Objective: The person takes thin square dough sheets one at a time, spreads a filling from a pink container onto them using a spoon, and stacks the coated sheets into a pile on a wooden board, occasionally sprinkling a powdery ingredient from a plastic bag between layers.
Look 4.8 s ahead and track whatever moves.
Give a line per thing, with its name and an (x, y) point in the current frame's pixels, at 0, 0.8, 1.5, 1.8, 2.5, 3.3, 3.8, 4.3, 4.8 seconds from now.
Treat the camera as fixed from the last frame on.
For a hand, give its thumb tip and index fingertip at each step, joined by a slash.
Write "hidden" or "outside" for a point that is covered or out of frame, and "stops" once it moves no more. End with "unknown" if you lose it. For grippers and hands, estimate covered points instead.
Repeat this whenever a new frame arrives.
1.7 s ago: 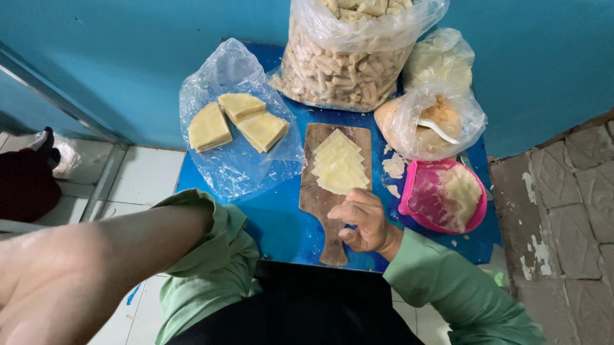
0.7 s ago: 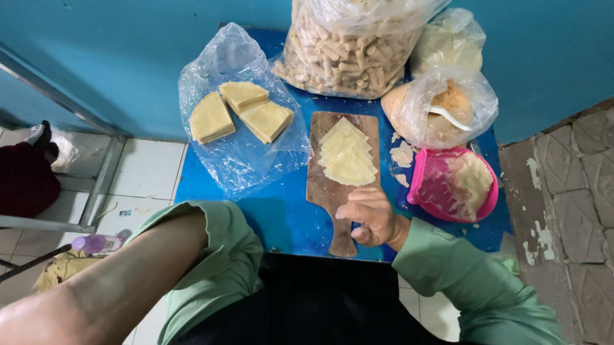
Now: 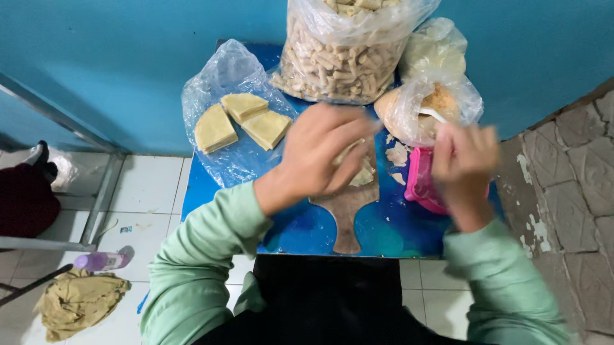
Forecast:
white plastic spoon: (432, 114) (455, 92) (454, 58) (452, 77) (404, 106) (379, 125) (444, 82) (439, 72) (439, 72)
thin dough wrapper: (361, 173) (361, 173) (361, 173) (361, 173) (361, 173) (361, 173) (361, 173) (361, 173) (361, 152)
left hand: (350, 153)/(360, 133) (421, 99)/(401, 53) (404, 85)/(383, 47) (380, 103)/(370, 61) (350, 132)/(345, 124) (343, 134)/(339, 128) (345, 135)/(340, 129) (346, 132)/(343, 129) (359, 133)/(361, 119)
right hand: (434, 138)/(432, 133) (465, 83)/(458, 84) (467, 47)/(458, 50) (467, 69)/(458, 70) (424, 100)/(415, 101) (398, 126)/(389, 120) (464, 79)/(455, 78) (380, 130)/(381, 121) (373, 137)/(376, 133)

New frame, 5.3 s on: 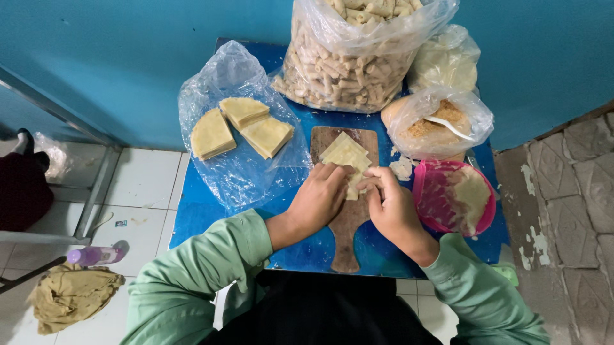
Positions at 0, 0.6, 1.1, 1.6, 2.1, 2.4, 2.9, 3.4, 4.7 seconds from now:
thin dough wrapper: (353, 186) (352, 184) (351, 183) (352, 179) (351, 174) (350, 174) (350, 171) (349, 166) (323, 97)
left hand: (344, 189)/(350, 173) (344, 197)/(343, 184) (345, 181)/(341, 177) (343, 181)/(346, 176) (338, 172)/(342, 168) (341, 180)/(342, 173) (341, 174)/(341, 168) (339, 173)/(344, 160) (350, 88)/(352, 78)
right hand: (370, 186)/(369, 172) (360, 189)/(359, 184) (356, 183)/(360, 182) (358, 181)/(355, 177) (356, 175)/(360, 171) (359, 178)/(356, 175) (356, 174)/(356, 168) (358, 175)/(348, 165) (370, 174)/(375, 152)

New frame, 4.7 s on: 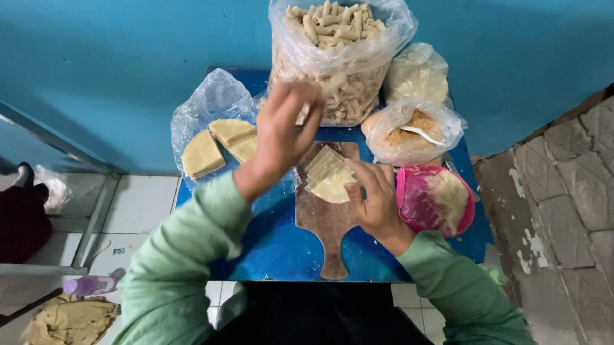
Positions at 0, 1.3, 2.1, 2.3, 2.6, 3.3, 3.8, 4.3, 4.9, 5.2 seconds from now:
white plastic spoon: (421, 133) (421, 133) (416, 122) (420, 125) (428, 124) (381, 173) (352, 186) (420, 153) (418, 130) (418, 130)
left hand: (319, 105)/(319, 95) (320, 181)/(322, 156) (319, 181)/(322, 159) (319, 182)/(322, 162) (319, 183)/(323, 163) (316, 187)/(313, 180) (316, 189)/(311, 183) (318, 188)/(315, 183) (336, 186)/(337, 178) (335, 188)/(339, 178)
right hand: (347, 183)/(351, 162) (371, 182)/(372, 164) (417, 116)/(417, 112) (429, 114)/(424, 113) (447, 113)/(438, 112) (398, 161)/(389, 162) (362, 192)/(355, 184) (416, 167)/(412, 159) (352, 204)/(357, 193) (354, 194)/(358, 185)

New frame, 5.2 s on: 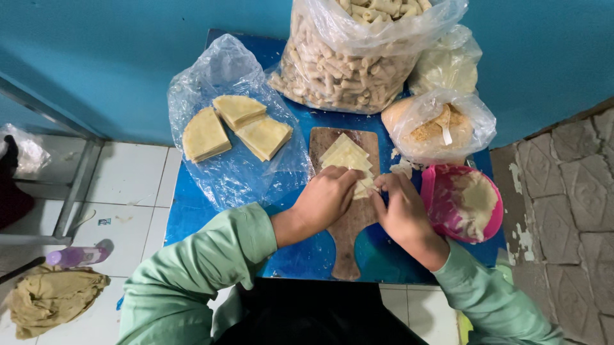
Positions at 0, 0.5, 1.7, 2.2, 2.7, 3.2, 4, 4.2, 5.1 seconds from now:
thin dough wrapper: (362, 186) (359, 184) (356, 182) (353, 177) (352, 175) (354, 170) (363, 149) (370, 164) hidden
left hand: (354, 187)/(360, 176) (351, 188)/(356, 177) (348, 183)/(353, 177) (346, 174)/(349, 172) (345, 178)/(351, 170) (345, 178)/(349, 169) (350, 173)/(358, 153) (358, 182)/(376, 161) (388, 98)/(399, 50)
right hand: (372, 193)/(379, 185) (373, 184)/(376, 174) (364, 184)/(364, 181) (361, 178)/(363, 175) (365, 176)/(362, 174) (361, 175)/(362, 171) (376, 163)/(372, 144) (398, 171)/(397, 148) (462, 131)/(459, 127)

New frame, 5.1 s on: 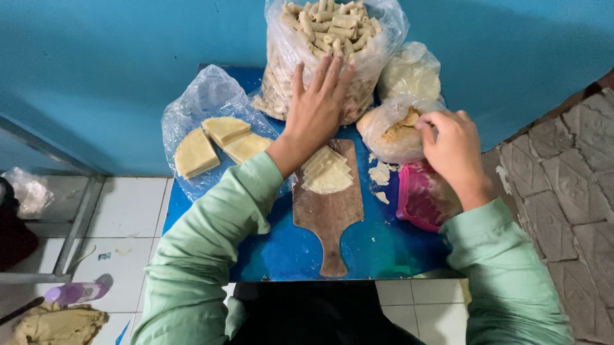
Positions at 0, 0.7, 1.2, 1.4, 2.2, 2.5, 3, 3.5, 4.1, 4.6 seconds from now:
white plastic spoon: (416, 119) (423, 118) (408, 152) (373, 167) (376, 168) (429, 135) (408, 127) stops
left hand: (352, 102)/(354, 60) (315, 191)/(310, 186) (312, 182)/(306, 176) (312, 182)/(307, 176) (319, 176)/(315, 172) (322, 178)/(322, 166) (323, 179)/(328, 159) (325, 180)/(332, 165) (330, 186)/(328, 173) (322, 173)/(325, 169)
right hand: (423, 126)/(420, 123) (446, 110)/(433, 109) (433, 153)/(427, 148) (392, 166)/(386, 164) (396, 167)/(389, 164) (439, 139)/(437, 131) (345, 182)/(347, 176) (347, 178)/(347, 166) (338, 177)/(339, 175) (334, 175)/(337, 172)

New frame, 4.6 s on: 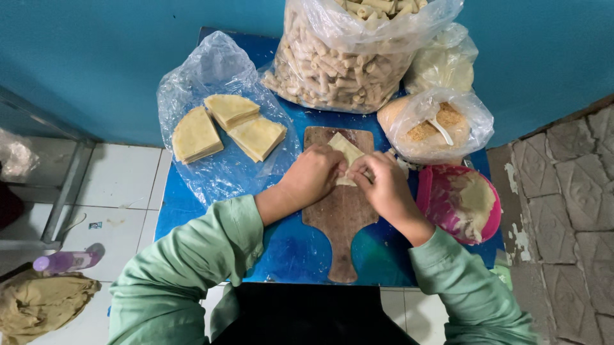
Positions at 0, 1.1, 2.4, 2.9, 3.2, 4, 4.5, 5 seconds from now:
white plastic spoon: (440, 128) (440, 128) (440, 128) (440, 128) (440, 128) (448, 119) (450, 117) (451, 125)
thin dough wrapper: (346, 173) (346, 166) (343, 143) hidden hidden hidden hidden hidden
fanned stack of dough wrappers: (344, 149) (344, 149) (344, 149) (346, 161) (349, 165) (345, 191) stops
left hand: (337, 171)/(340, 166) (336, 171)/(339, 163) (327, 162)/(319, 145) (329, 152)/(332, 135) (339, 153)/(340, 136) (329, 187)/(330, 162) (327, 192)/(328, 176) (328, 194)/(320, 185)
right hand: (350, 175)/(354, 172) (352, 167)/(350, 165) (352, 149)/(348, 138) outside (458, 90)/(460, 94) (459, 109)/(461, 111) (449, 124)/(458, 125) (470, 125)/(465, 123)

